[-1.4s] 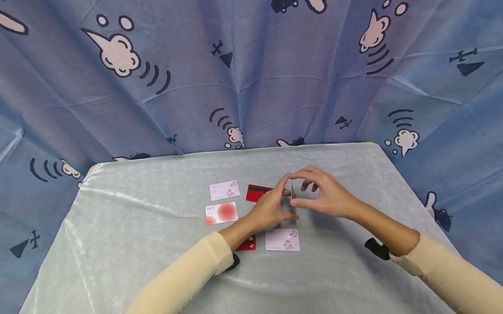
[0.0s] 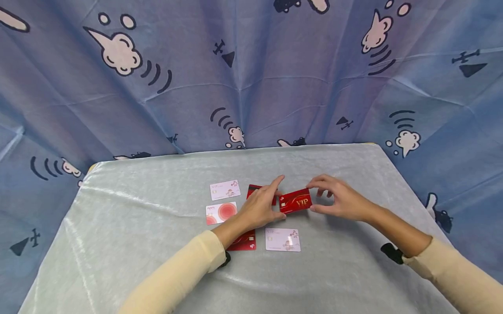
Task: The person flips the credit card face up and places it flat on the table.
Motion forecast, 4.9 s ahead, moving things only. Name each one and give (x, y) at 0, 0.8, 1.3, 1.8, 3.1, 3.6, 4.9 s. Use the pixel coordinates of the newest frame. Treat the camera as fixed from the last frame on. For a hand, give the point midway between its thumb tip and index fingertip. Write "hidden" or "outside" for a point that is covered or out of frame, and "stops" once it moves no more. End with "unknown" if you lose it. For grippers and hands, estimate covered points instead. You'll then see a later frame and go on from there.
red VIP card: (296, 201) (296, 209) (295, 212) stops
left hand: (294, 195) (294, 201) (295, 204) (295, 204) (265, 186) stops
right hand: (316, 199) (317, 209) (315, 212) (315, 212) (280, 196) stops

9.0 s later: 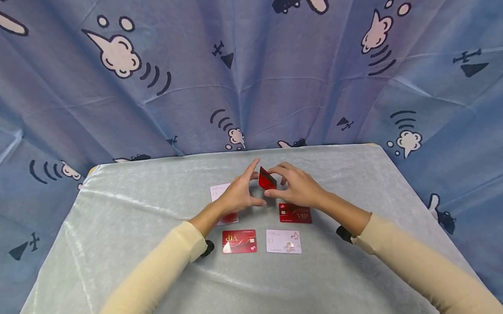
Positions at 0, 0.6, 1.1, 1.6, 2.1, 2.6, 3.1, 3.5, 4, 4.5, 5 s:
red VIP card: (267, 181) (265, 180) (264, 180) (264, 185) (265, 185) (264, 187) (265, 188) (264, 190) (262, 192) (262, 196) (261, 196)
left hand: (272, 180) (276, 179) (276, 179) (277, 185) (278, 184) (266, 184) (262, 183) (262, 182) (260, 185) (261, 190) (261, 190)
right hand: (274, 183) (272, 182) (271, 182) (267, 177) (268, 178) (280, 183) (286, 188) (286, 190) (283, 192) (282, 195) (282, 196)

